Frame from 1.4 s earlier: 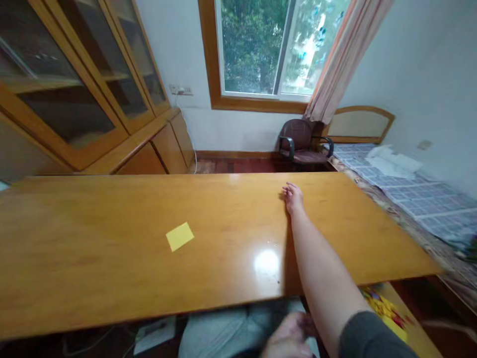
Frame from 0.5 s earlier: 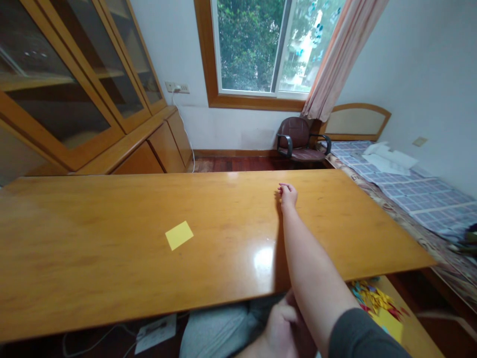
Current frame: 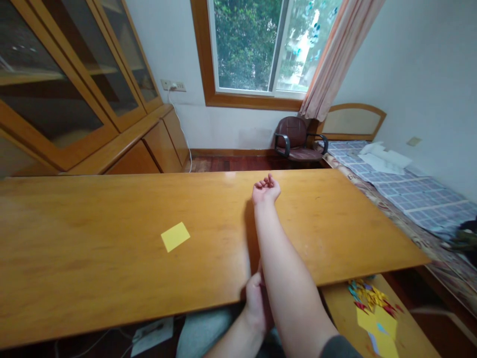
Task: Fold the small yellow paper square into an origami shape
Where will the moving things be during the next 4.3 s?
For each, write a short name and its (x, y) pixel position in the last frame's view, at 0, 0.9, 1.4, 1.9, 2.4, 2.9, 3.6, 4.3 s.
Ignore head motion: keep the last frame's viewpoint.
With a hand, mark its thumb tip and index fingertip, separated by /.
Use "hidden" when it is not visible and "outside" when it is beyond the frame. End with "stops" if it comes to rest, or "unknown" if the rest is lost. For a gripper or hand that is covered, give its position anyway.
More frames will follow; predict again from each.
small yellow paper square: (175, 237) (175, 237) (177, 237) (181, 229) (218, 221) stops
left hand: (275, 274)/(285, 265) (272, 281)/(294, 303) (182, 243)/(182, 234) (179, 236)/(180, 228) (217, 228)/(219, 218) (212, 233)/(212, 215) (212, 229)/(212, 216) (211, 229)/(213, 218)
right hand: (270, 178)/(270, 176) (273, 170)/(273, 168) (267, 201)/(263, 204) (271, 210)/(268, 214) (265, 214)/(263, 218) (236, 226)/(234, 214) (230, 228)/(227, 212) (233, 220)/(231, 215)

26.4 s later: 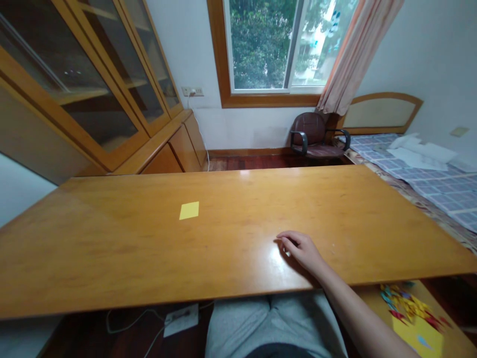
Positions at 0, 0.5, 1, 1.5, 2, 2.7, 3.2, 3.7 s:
right hand: (283, 239)/(277, 240) (285, 236)/(279, 235) (275, 233)/(269, 211) (261, 228)/(258, 205) unknown

